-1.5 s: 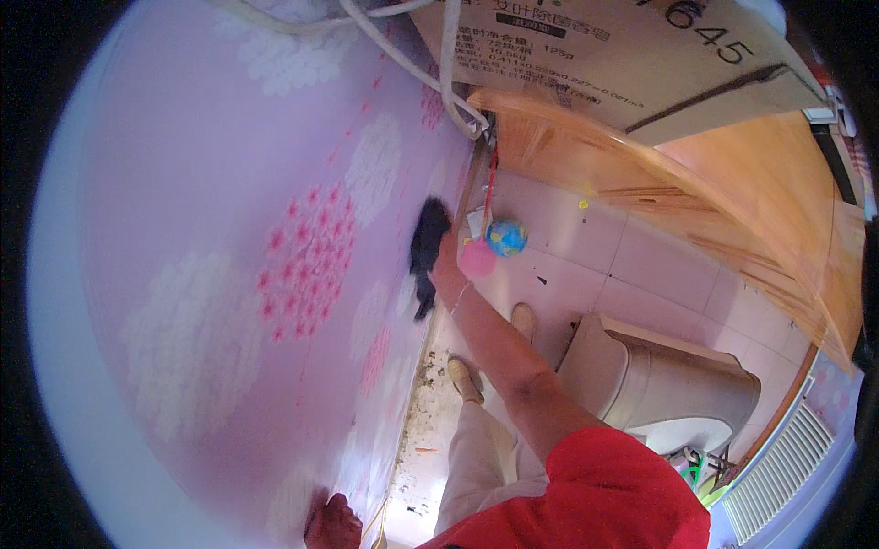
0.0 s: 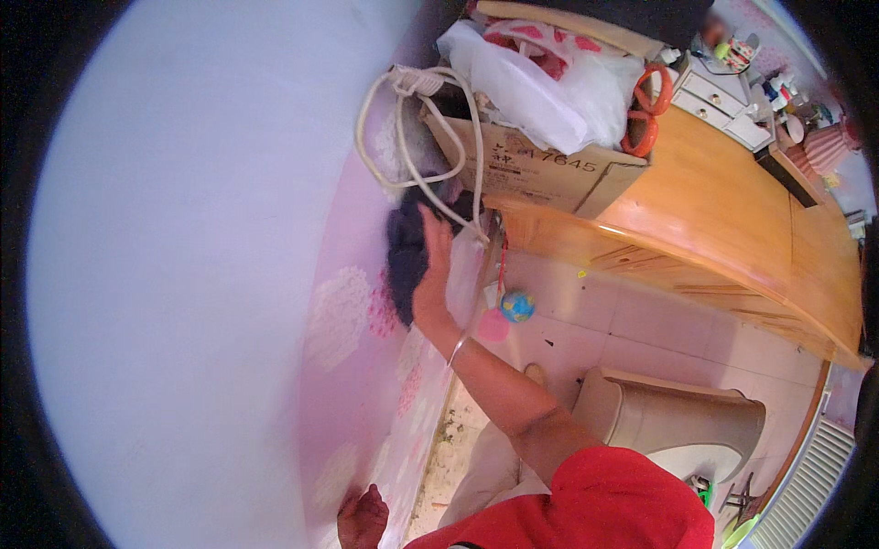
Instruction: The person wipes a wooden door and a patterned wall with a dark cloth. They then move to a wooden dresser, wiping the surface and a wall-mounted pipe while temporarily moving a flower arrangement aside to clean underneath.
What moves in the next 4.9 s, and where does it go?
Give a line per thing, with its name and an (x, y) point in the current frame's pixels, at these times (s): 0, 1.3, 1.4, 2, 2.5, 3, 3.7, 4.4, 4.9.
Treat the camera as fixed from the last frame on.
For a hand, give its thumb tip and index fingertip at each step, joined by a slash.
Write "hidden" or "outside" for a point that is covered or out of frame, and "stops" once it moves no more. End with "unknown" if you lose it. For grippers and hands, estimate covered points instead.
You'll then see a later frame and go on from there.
dark cloth: (408, 247) (407, 280) (415, 274) (466, 198) (498, 201) (480, 195) (515, 171) (601, 228) (570, 189)
white power cord with plug: (419, 110) (419, 110) (419, 110) (419, 110) (424, 120) (440, 112) (424, 122) stops
left hand: (353, 495)/(354, 483) (445, 330)/(362, 291) (454, 295)/(370, 257) (479, 207)/(437, 188) (502, 208)/(468, 198) (484, 199)/(453, 187) (522, 182)/(476, 161) (601, 243)/(559, 219) (573, 200)/(525, 185)
right hand: (423, 248)/(424, 203) (400, 260)/(386, 228) (395, 260)/(380, 227) (559, 124)/(531, 96) (439, 90)/(433, 72) (455, 79)/(439, 68) (618, 115)/(601, 105) (589, 126)/(577, 117) (586, 129)/(573, 121)

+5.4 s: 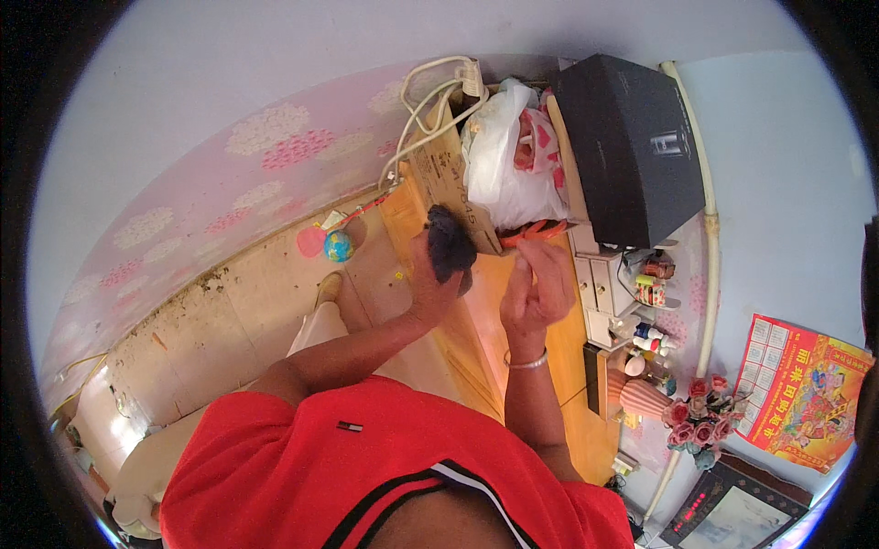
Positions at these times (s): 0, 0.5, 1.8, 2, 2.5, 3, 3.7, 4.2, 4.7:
dark cloth: (449, 244) (425, 249) (450, 299) (430, 254) (460, 257) (474, 269) (494, 273) (509, 297) (540, 321)
left hand: (454, 270)/(435, 234) (439, 262)/(421, 242) (444, 302)/(423, 281) (434, 270)/(413, 246) (482, 287)/(496, 259) (470, 300)/(494, 275) (485, 298)/(512, 280) (497, 324)/(521, 308) (538, 281)/(534, 271)
right hand: (528, 252)/(523, 241) (543, 327)/(540, 319) (509, 344)/(506, 339) (516, 349)/(514, 345) (523, 356)/(521, 353) (513, 350)/(514, 349) (509, 351)/(511, 347) (512, 348)/(515, 343) (555, 352)/(560, 343)

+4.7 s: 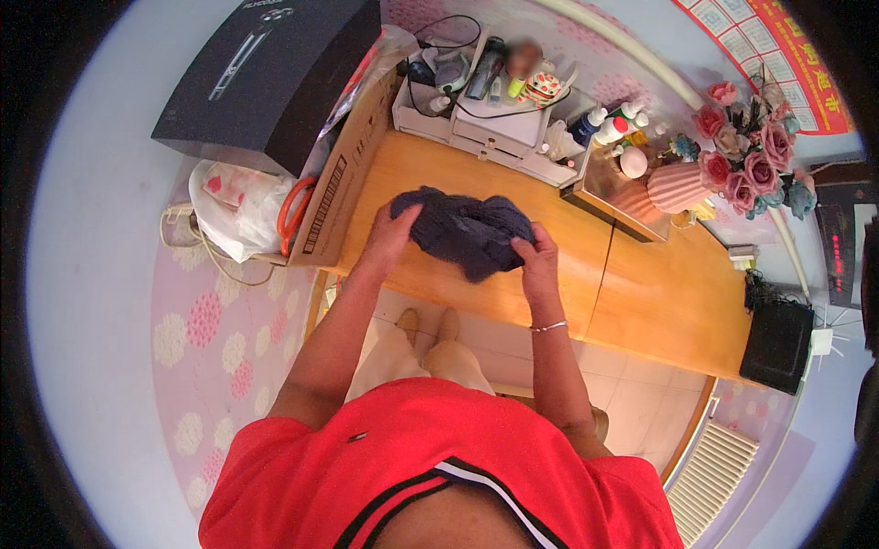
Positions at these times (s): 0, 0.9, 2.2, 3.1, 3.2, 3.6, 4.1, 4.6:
dark cloth: (466, 231) (518, 245) (555, 297) (551, 312) (532, 297) (470, 230) (486, 199) (516, 199)
left hand: (420, 207)/(418, 199) (388, 231)/(380, 210) (385, 230)/(379, 209) (386, 225)/(380, 205) (385, 226)/(379, 206) (381, 230)/(375, 209) stops
right hand: (511, 240)/(509, 228) (518, 241)/(528, 223) (553, 308)/(566, 299) (557, 318)/(573, 312) (518, 296)/(532, 287) (480, 213)/(479, 198) (490, 199)/(494, 186) (503, 181)/(516, 180)

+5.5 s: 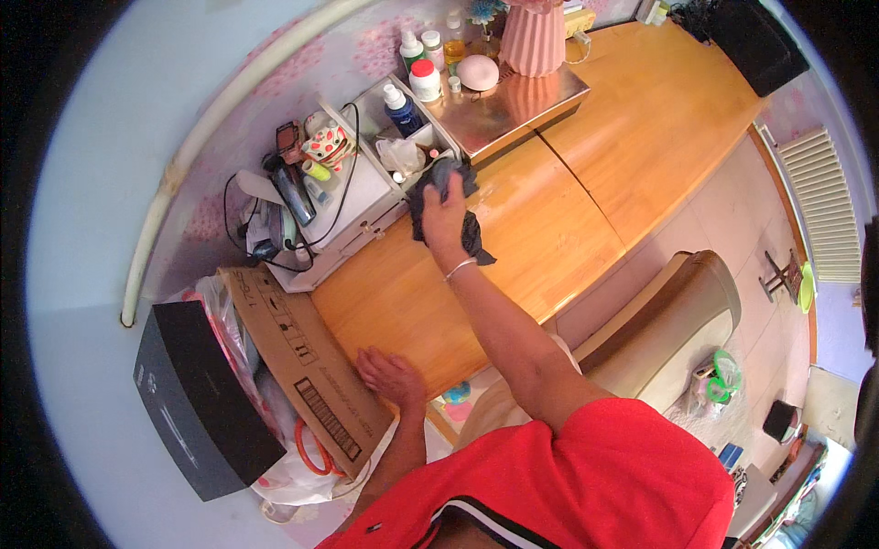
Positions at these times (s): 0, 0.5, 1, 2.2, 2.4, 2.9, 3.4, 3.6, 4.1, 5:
dark cloth: (446, 202) (445, 208) (439, 212) (432, 234) (432, 259) (452, 237) (453, 242) (453, 248) (454, 245) (461, 239)
left hand: (389, 357)/(370, 349) (390, 355)/(372, 347) (390, 357)/(371, 349) (386, 359)/(369, 352) (390, 360)/(369, 352) (394, 361)/(372, 352) (394, 359)/(374, 351) (394, 362)/(373, 353) (379, 311)/(377, 311) (371, 246)/(373, 240)
right hand: (430, 190)/(434, 179) (421, 204)/(426, 193) (422, 216)/(431, 206) (439, 209)/(446, 205) (452, 248)/(453, 245) (436, 212)/(441, 202) (432, 240)/(426, 229) (452, 229)/(447, 219) (459, 234)/(450, 222) (447, 237)/(441, 223)

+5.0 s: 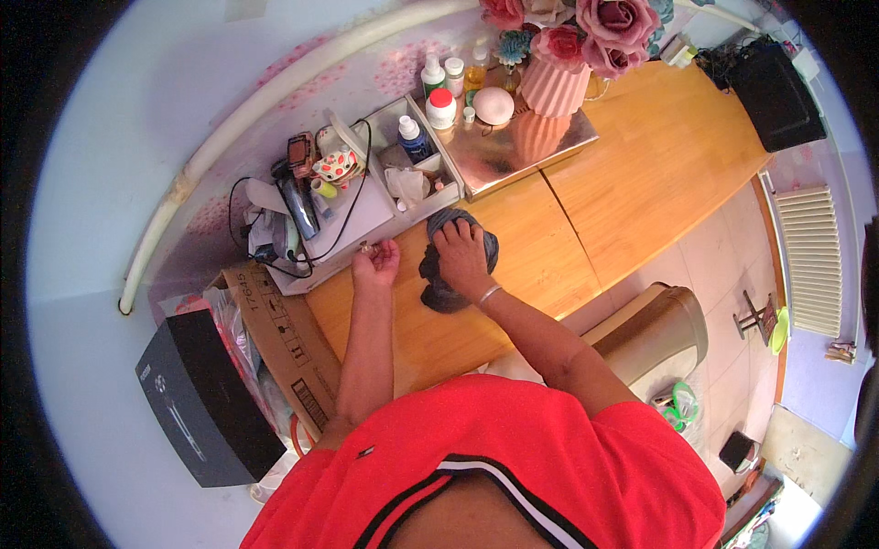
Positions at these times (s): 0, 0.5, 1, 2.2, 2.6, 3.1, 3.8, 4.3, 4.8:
dark cloth: (456, 257) (458, 256) (456, 259) (400, 284) (419, 271) (501, 249) (464, 288) (508, 232) (484, 240)
left hand: (368, 246)/(371, 241) (367, 248)/(371, 243) (369, 247)/(373, 242) (379, 247)/(379, 236) (376, 244)/(378, 233) (383, 253)/(386, 248) (384, 342)/(364, 328) stops
right hand: (443, 253)/(440, 239) (434, 244)/(443, 226) (414, 261)/(420, 238) (322, 327)/(311, 308) (380, 307)/(369, 291) (450, 270)/(448, 253) (455, 317)/(444, 300) (491, 255)/(486, 231) (476, 255)/(475, 233)

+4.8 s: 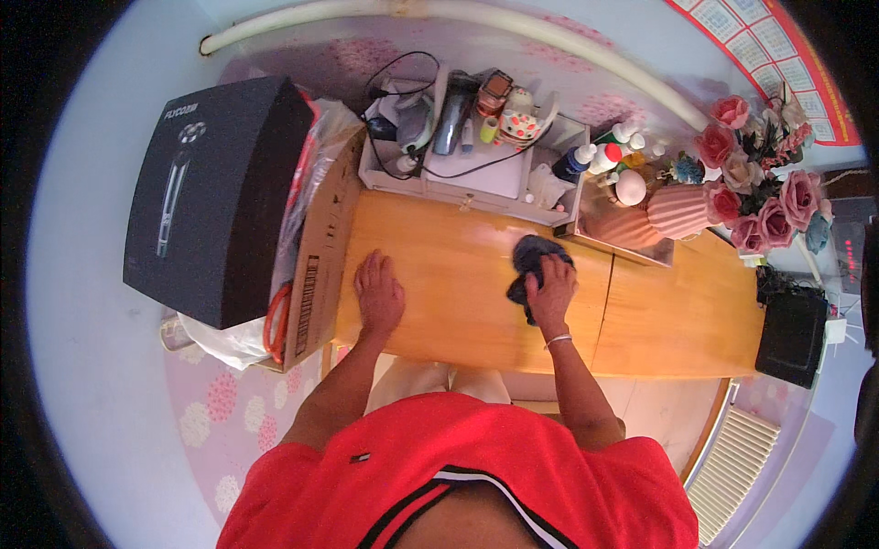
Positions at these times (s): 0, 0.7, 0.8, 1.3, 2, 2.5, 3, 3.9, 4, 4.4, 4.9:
dark cloth: (537, 270) (481, 255) (439, 238) (578, 298) (615, 328) (524, 301) (633, 330) (598, 304) (566, 290) (549, 294) (571, 324)
left hand: (394, 283)/(386, 259) (378, 301)/(375, 280) (381, 300)/(380, 280) (376, 303)/(375, 283) (363, 303)/(362, 281) (359, 300)/(359, 279) (364, 301)/(363, 280) (372, 297)/(372, 279) stops
right hand: (522, 276)/(535, 259) (441, 245)/(454, 227) (398, 240)/(404, 219) (568, 292)/(582, 282) (609, 333)/(622, 325) (511, 304)/(517, 287) (639, 338)/(646, 342) (610, 372)/(614, 338) (594, 375)/(615, 357) (525, 303)/(547, 305) (588, 354)/(594, 350)

